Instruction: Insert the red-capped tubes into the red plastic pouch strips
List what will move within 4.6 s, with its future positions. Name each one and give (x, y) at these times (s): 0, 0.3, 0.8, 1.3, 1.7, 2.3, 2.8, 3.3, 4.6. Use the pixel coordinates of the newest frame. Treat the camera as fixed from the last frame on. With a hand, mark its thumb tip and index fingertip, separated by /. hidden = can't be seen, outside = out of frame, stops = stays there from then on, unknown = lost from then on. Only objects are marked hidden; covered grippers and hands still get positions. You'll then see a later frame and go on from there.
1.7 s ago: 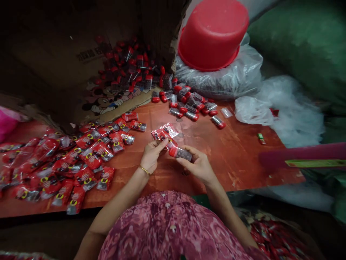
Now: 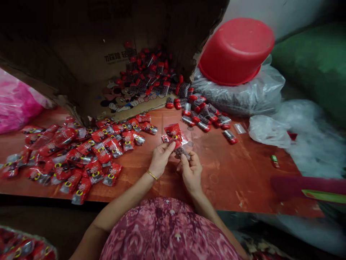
red-capped tube: (182, 152) (186, 152) (184, 155) (176, 162) (176, 157) (179, 156) (180, 156) (161, 149) hidden
red plastic pouch: (174, 136) (180, 139) (180, 148) (169, 152) (164, 149) (165, 144) (170, 145) (160, 147) hidden
red-capped tube: (188, 121) (188, 121) (188, 121) (188, 121) (188, 121) (188, 121) (188, 121) (188, 121) (202, 142)
left hand: (177, 142)/(179, 145) (181, 148)/(181, 147) (185, 155)/(186, 153) (177, 154)/(176, 154) (175, 156)/(172, 149) (174, 150)/(172, 148) (179, 154)/(182, 158) (170, 150)/(173, 153) (170, 141)/(171, 142)
right hand: (182, 154)/(182, 153) (180, 155)/(180, 146) (184, 161)/(186, 149) (182, 165)/(183, 152) (177, 158)/(177, 150) (174, 156)/(176, 154) (178, 157)/(175, 157) (166, 152)/(173, 157) (199, 147)/(196, 144)

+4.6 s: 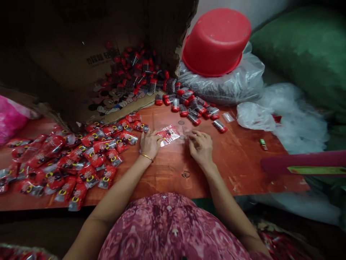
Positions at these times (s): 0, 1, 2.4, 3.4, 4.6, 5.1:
red-capped tube: (192, 135) (196, 135) (196, 143) (177, 149) hidden hidden
red plastic pouch: hidden (175, 137) (171, 138) (165, 139) (145, 136) (145, 139)
red-capped tube: (194, 119) (194, 119) (194, 119) (194, 119) (198, 135) (200, 135)
left hand: (162, 139)/(164, 139) (169, 140)/(169, 140) (171, 139)/(169, 143) (175, 143)/(173, 148) (152, 145)/(152, 147) (166, 137)/(166, 137)
right hand: (190, 140)/(187, 138) (176, 138)/(175, 148) (196, 147)/(196, 143) (175, 151)/(174, 150) (203, 139)/(196, 133) (193, 142)/(191, 140)

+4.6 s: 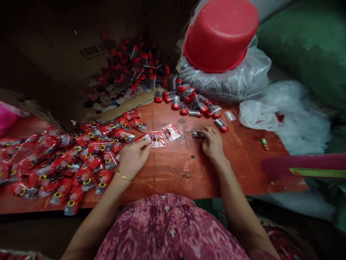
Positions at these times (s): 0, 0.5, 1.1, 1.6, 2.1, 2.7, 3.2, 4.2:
red-capped tube: (199, 134) (202, 136) (203, 136) (203, 136) (203, 136) (207, 143) (207, 144) (178, 153)
red plastic pouch: hidden hidden hidden (177, 135) (174, 140) (173, 141) (171, 142) (168, 141)
left hand: (152, 146)/(151, 148) (166, 137)/(166, 137) (164, 135)/(165, 135) (170, 138)/(168, 134) (179, 142)/(176, 145) (174, 141)/(171, 143) (172, 141)/(169, 145) (178, 149)/(174, 143)
right hand: (204, 139)/(197, 132) (195, 143)/(192, 140) (183, 148)/(179, 146) (177, 140)/(173, 143) (182, 142)/(177, 151) (201, 149)/(212, 140) (210, 147)/(206, 145) (185, 155)/(179, 153)

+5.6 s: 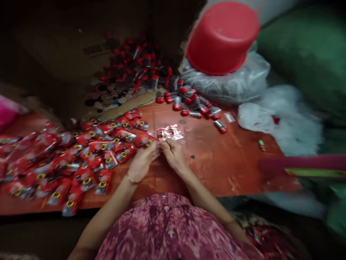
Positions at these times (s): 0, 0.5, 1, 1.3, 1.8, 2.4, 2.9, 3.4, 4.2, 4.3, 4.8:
red-capped tube: (221, 126) (215, 130) (205, 142) (209, 142) (209, 142) (210, 141) (207, 144) (192, 156) (183, 152) (182, 151) (159, 138)
red plastic pouch: hidden hidden hidden hidden (179, 138) (180, 138) (176, 139) (177, 143) (169, 138) (171, 138) (157, 136)
left hand: (156, 141)/(160, 143) (121, 132)/(128, 130) (167, 136)/(168, 134) (166, 136)/(166, 132) (177, 136)/(177, 144) (182, 139)/(176, 143) (177, 139)/(173, 142) (177, 139)/(175, 143) (183, 144)/(179, 147) (185, 145)/(181, 149) (170, 141)/(168, 145)
right hand: (161, 142)/(164, 151) (217, 133)/(211, 127) (202, 146)/(198, 144) (183, 143)/(180, 141) (182, 139)/(180, 147) (201, 137)/(211, 140) (205, 147)/(207, 146) (195, 158)/(194, 156) (183, 154)/(181, 153) (181, 153)/(178, 153) (166, 147)/(167, 153)

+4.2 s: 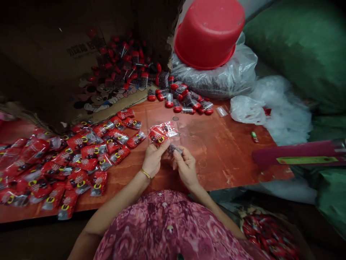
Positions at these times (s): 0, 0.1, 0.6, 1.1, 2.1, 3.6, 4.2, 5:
red-capped tube: (173, 149) (172, 148) (148, 136) hidden hidden hidden hidden hidden
red plastic pouch: (158, 136) (161, 136) (147, 135) hidden hidden hidden hidden hidden
red-capped tube: (188, 110) (188, 110) (188, 110) (178, 110) (200, 136) (196, 147) (180, 163) (175, 153)
red plastic pouch: hidden hidden hidden hidden (167, 132) (165, 144) (168, 149) (165, 140)
left hand: (173, 141)/(170, 144) (174, 142)/(172, 146) (159, 139)/(159, 144) (131, 123)/(137, 125) (168, 142)/(169, 134) (168, 140)/(167, 142) (169, 142)/(168, 146) (173, 147)/(169, 143)
right hand: (174, 151)/(172, 150) (172, 150)/(170, 150) (156, 145)/(158, 152) (177, 115)/(175, 109) (169, 139)/(166, 139) (197, 150)/(199, 144) (177, 168)/(175, 159) (169, 157)/(170, 151)

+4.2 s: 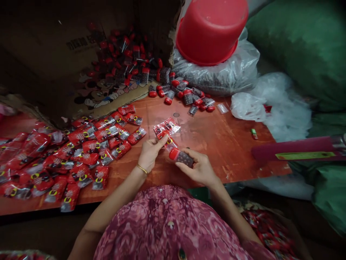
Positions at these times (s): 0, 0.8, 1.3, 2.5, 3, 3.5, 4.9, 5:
red-capped tube: (181, 157) (176, 148) (173, 145) (146, 134) hidden hidden hidden hidden
red plastic pouch: (169, 144) (166, 135) (163, 131) (144, 133) hidden hidden hidden hidden
red-capped tube: hidden hidden hidden (184, 95) (181, 101) (188, 118) stops
left hand: (170, 136)/(169, 141) (174, 141)/(169, 138) (169, 138)/(171, 139) (159, 138)/(159, 140) (132, 125)/(137, 125) (163, 131)/(163, 131) (169, 134)/(168, 136) (168, 133)/(167, 136)
right hand: (177, 163)/(176, 154) (170, 151)/(171, 146) (167, 148)/(170, 144) (154, 142)/(157, 142) (187, 107)/(183, 103) (188, 132)/(186, 128) (172, 135)/(169, 142) (171, 134)/(168, 142)

